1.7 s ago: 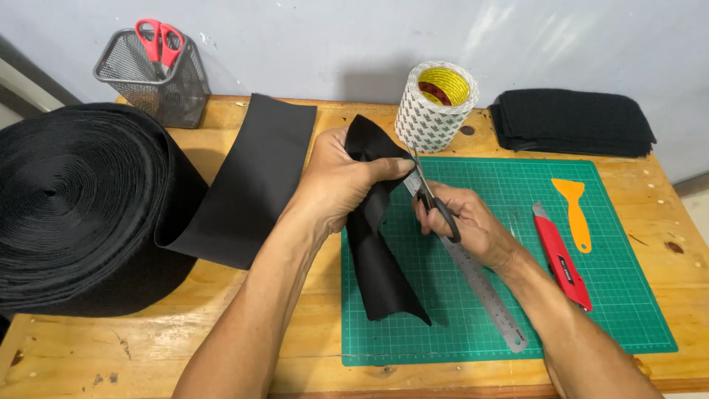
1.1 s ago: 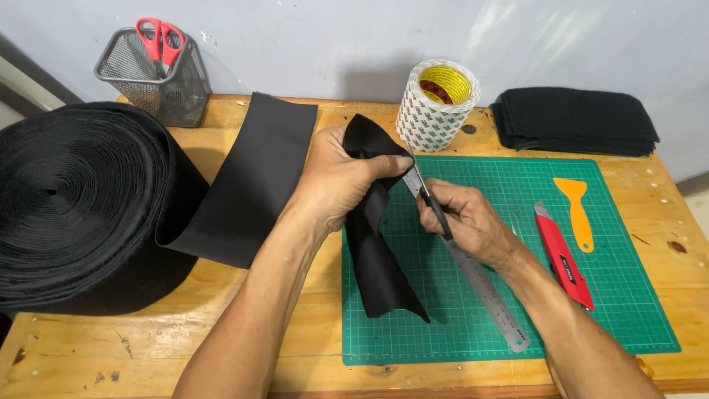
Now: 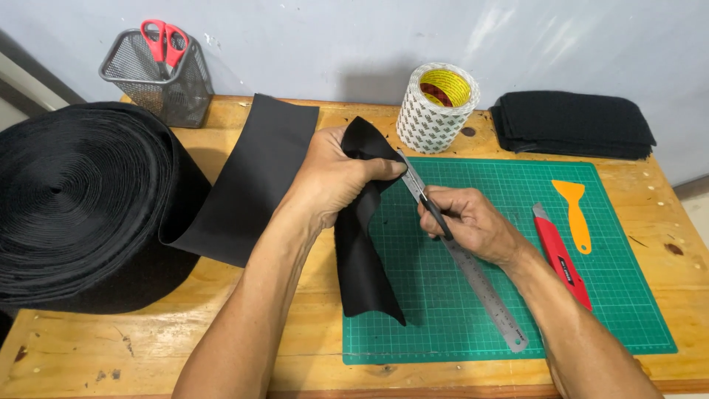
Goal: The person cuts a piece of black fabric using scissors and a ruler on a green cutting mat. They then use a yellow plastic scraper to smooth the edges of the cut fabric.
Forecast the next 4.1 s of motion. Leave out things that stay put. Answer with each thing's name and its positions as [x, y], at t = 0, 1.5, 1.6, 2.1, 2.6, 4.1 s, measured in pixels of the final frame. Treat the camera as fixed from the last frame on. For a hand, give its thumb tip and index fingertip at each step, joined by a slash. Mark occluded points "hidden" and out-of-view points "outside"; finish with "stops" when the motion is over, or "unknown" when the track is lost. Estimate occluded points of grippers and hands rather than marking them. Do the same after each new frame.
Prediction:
cut piece of black fabric: [354, 227] [390, 221] [389, 221] [383, 220] [376, 220] [367, 222]
left hand: [402, 168]/[385, 161] [413, 150]/[399, 151] [412, 150]/[397, 150] [413, 150]/[397, 150] [405, 151]/[390, 150] [403, 158]/[389, 155]
right hand: [413, 215]/[430, 240] [412, 203]/[421, 221] [412, 204]/[424, 223] [417, 204]/[426, 228] [416, 204]/[432, 230] [417, 209]/[438, 235]

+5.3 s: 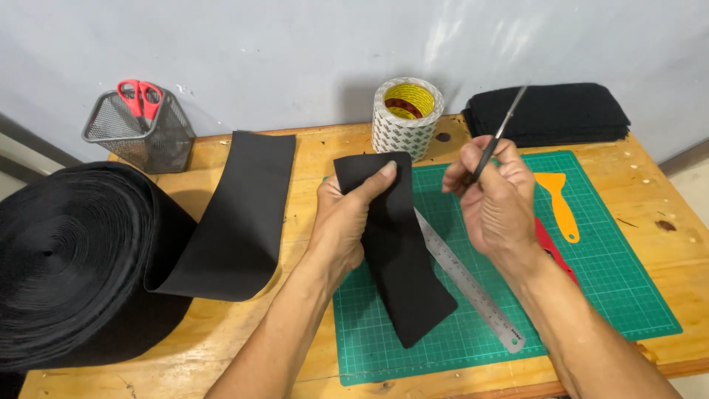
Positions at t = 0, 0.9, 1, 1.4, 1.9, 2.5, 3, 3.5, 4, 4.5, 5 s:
cut piece of black fabric: [395, 246] [394, 234] [393, 234] [389, 235] [390, 236] [387, 235] [383, 234] stops
black-handled scissors: [495, 140] [408, 193] [408, 193] [405, 194] [404, 195] stops
left hand: [400, 167]/[391, 170] [383, 162]/[370, 169] [384, 163]/[367, 175] [382, 161]/[359, 180] [384, 163]/[360, 183] [379, 164]/[358, 179] [376, 164]/[356, 178] [377, 166]/[358, 179] [377, 167]/[360, 178] stops
right hand: [464, 149]/[475, 144] [395, 204]/[399, 224] [396, 202]/[398, 224] [394, 205]/[399, 224] [395, 205]/[403, 228] [389, 209]/[398, 230] [385, 208]/[393, 229] [384, 208]/[397, 231] [383, 209]/[396, 234] [385, 208]/[398, 233] [387, 211]/[401, 235]

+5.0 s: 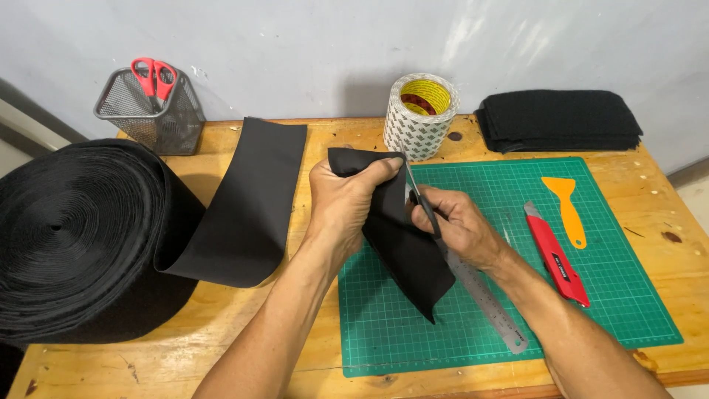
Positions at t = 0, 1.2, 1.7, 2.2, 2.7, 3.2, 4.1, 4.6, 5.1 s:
cut piece of black fabric: [394, 231] [398, 233] [397, 231] [398, 231] [395, 230] [402, 250] [408, 256] [399, 259] [382, 251]
black-handled scissors: [418, 194] [424, 192] [420, 193] [419, 193] [416, 192] [467, 153] [476, 142] [458, 145] [457, 160]
left hand: [397, 160]/[382, 168] [404, 158]/[387, 171] [400, 157]/[387, 168] [398, 158]/[386, 166] [396, 159]/[384, 166] [433, 177]/[415, 178] [434, 180]/[418, 178] [443, 193]/[429, 193] [413, 203]/[408, 202]
right hand: [404, 205]/[417, 230] [417, 204]/[426, 229] [411, 205]/[418, 227] [407, 206]/[416, 227] [404, 207]/[417, 230] [440, 179]/[445, 160] [455, 163]/[475, 146] [442, 175]/[463, 150] [436, 180]/[455, 153]

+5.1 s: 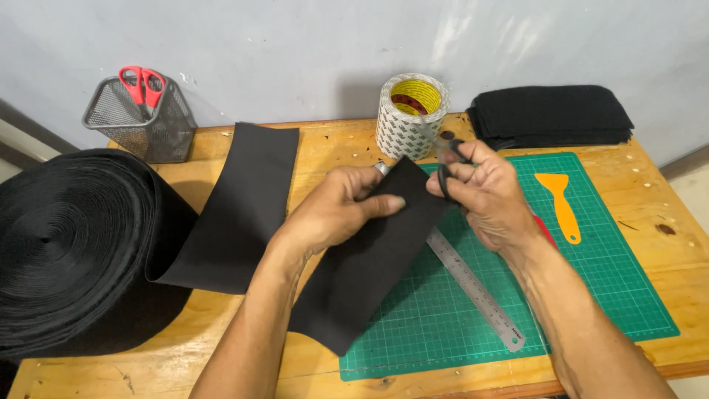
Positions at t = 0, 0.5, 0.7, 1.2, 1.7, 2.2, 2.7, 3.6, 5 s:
cut piece of black fabric: [374, 253] [404, 223] [402, 217] [398, 189] [400, 185] [386, 190] [389, 200] [387, 242] [353, 190]
black-handled scissors: [446, 158] [479, 132] [469, 139] [467, 150] [490, 131] [462, 139] [485, 144] [448, 162] [440, 160]
left hand: [404, 204]/[399, 203] [396, 157]/[394, 158] [389, 153]/[386, 157] [391, 170]/[395, 156] [372, 202]/[377, 192] [361, 175]/[371, 170] [394, 176]/[372, 187] [391, 184]/[404, 181] [420, 176]/[392, 164]
right hand: [426, 179]/[445, 152] [452, 152]/[476, 144] [445, 154]/[463, 148] [447, 154]/[445, 159] [457, 156]/[500, 128] [438, 166]/[465, 144] [466, 152]/[463, 146] [427, 185]/[435, 170] [410, 183]/[434, 165]

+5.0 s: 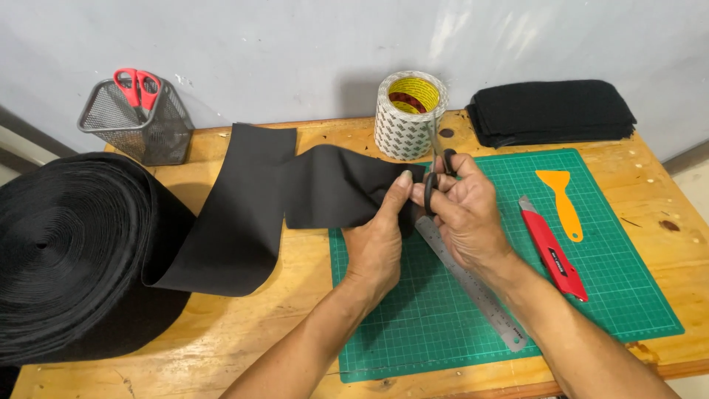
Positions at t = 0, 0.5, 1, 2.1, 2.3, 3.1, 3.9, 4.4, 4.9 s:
cut piece of black fabric: [349, 191] [313, 181] [318, 186] [314, 181] [313, 179] [317, 171] [318, 159] [320, 160] [317, 150]
black-handled scissors: [436, 158] [401, 193] [402, 194] [403, 200] [402, 199] [407, 197] stops
left hand: [416, 176]/[388, 164] [390, 166]/[368, 160] [401, 172]/[377, 167] [396, 170]/[388, 179] [395, 166]/[386, 175] [401, 174]/[385, 175] [401, 168]/[379, 166] [407, 166]/[381, 166] [403, 160]/[373, 160]
right hand: [407, 183]/[431, 164] [394, 206]/[397, 224] [395, 206]/[395, 225] [390, 205]/[388, 228] [390, 205]/[387, 231] [393, 206]/[391, 227] stops

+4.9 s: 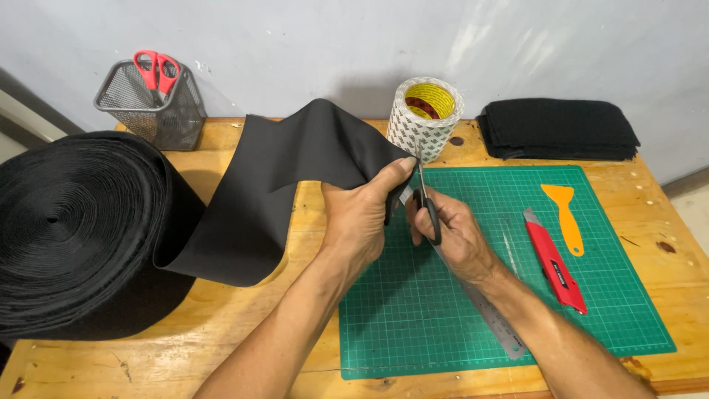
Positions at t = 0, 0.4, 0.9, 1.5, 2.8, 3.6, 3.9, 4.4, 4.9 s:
cut piece of black fabric: [336, 146] [333, 139] [333, 140] [333, 141] [333, 138] [333, 129] stops
left hand: [422, 163]/[389, 161] [425, 158]/[387, 159] [424, 157]/[385, 166] [423, 158]/[387, 166] [417, 157]/[378, 165] [413, 161]/[380, 163] [410, 166]/[380, 167] [399, 173]/[373, 168] [388, 176]/[359, 162]
right hand: [413, 206]/[403, 225] [414, 205]/[406, 227] [416, 209]/[405, 228] [417, 208]/[410, 226] [413, 209]/[407, 227] [411, 211]/[408, 235] [411, 212]/[408, 234] [412, 214]/[411, 238] [408, 218]/[415, 245]

